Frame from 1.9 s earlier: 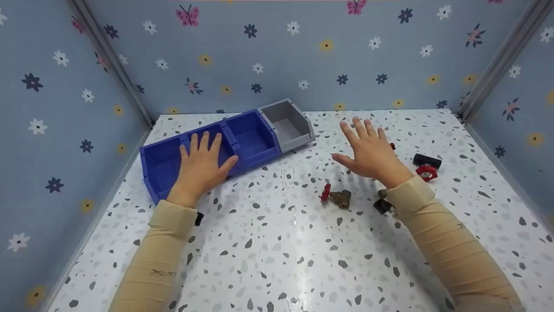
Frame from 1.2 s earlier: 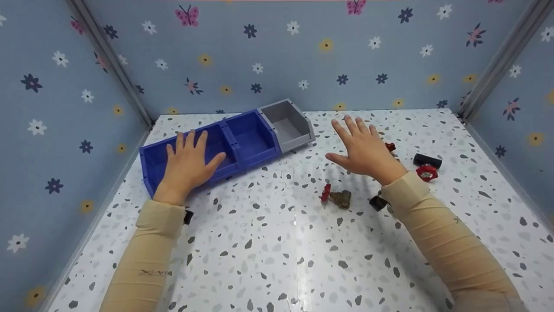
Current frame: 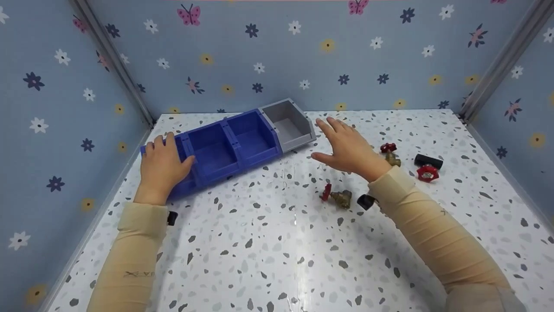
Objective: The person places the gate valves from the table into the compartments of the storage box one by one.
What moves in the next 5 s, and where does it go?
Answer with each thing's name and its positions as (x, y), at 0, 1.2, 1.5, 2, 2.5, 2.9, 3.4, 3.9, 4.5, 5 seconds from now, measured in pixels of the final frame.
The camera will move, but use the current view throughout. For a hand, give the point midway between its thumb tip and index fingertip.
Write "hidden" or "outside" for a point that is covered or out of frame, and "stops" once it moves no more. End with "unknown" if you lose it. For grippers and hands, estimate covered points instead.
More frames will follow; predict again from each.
left hand: (176, 142) (152, 158) (151, 165) (151, 175) (148, 177) (143, 172) stops
right hand: (308, 134) (292, 132) (290, 131) (286, 131) (283, 132) (279, 129) (277, 127) (274, 125) (269, 129) (268, 135)

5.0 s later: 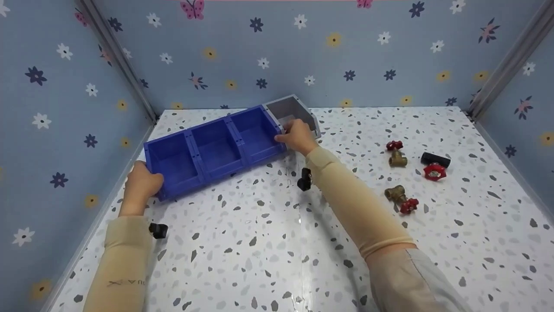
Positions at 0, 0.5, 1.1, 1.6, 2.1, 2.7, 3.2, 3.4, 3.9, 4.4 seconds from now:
blue and gray four-compartment storage box: (235, 146) (234, 146) (239, 146) (246, 145) (254, 143) (262, 142) (269, 142) (272, 142) (281, 143) (289, 143)
left hand: (145, 167) (145, 167) (149, 163) (155, 158) (164, 153) (173, 149) (179, 146) (183, 146) (193, 144) (199, 141)
right hand: (273, 132) (274, 132) (281, 137) (288, 138) (296, 139) (306, 138) (314, 140) (316, 142) (326, 144) (334, 148)

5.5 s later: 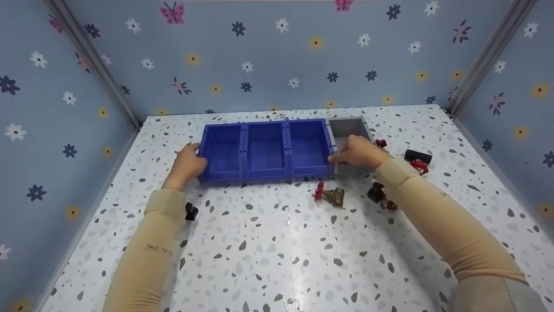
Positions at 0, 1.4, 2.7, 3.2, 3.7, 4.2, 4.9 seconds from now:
right hand: (332, 157) (333, 159) (340, 152) (337, 165) (334, 179) (332, 189) (329, 194)

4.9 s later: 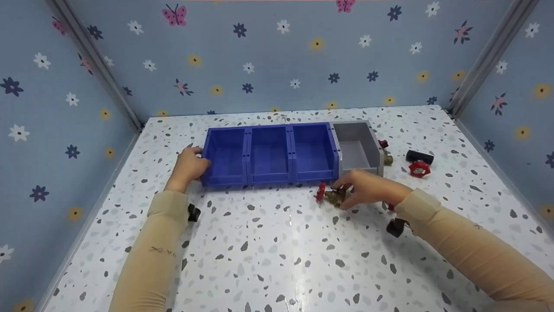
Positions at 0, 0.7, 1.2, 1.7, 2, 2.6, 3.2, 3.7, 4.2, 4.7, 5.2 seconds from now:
brass gate valve with red handwheel: (332, 196) (332, 196) (332, 197) (331, 198) (331, 197) (329, 196) (330, 188) (329, 180) (329, 173) (329, 163) (333, 155)
right hand: (331, 195) (328, 197) (331, 204) (331, 204) (331, 204) (326, 200) (326, 190) (324, 182) (323, 175) (324, 166) (325, 158)

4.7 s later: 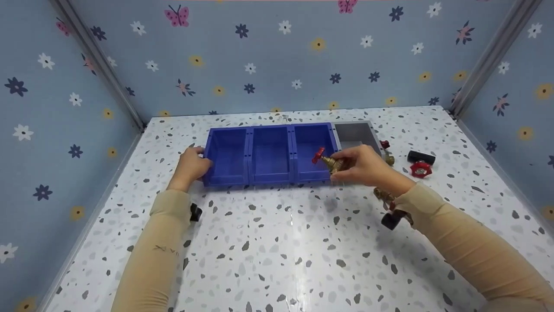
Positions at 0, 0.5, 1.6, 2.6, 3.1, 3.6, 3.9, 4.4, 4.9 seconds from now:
brass gate valve with red handwheel: (331, 163) (334, 155) (345, 142) (355, 135) (360, 132) (359, 131) (359, 131) (358, 133) (355, 137)
right hand: (326, 166) (327, 158) (336, 143) (344, 135) (349, 131) (348, 129) (349, 129) (347, 132) (345, 135)

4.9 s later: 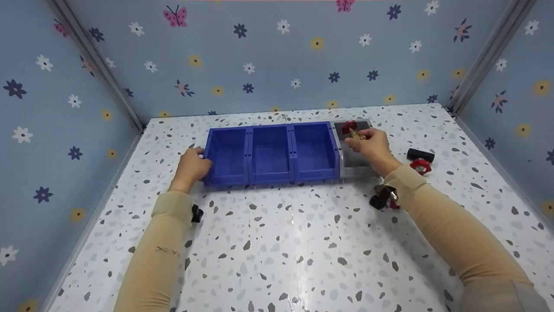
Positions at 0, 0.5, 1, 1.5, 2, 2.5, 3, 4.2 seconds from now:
brass gate valve with red handwheel: (355, 135) (352, 139) (350, 141) (348, 144) (347, 146) (348, 149) stops
right hand: (345, 133) (344, 136) (343, 138) (339, 143) (339, 145) (339, 150) (340, 148) (350, 130)

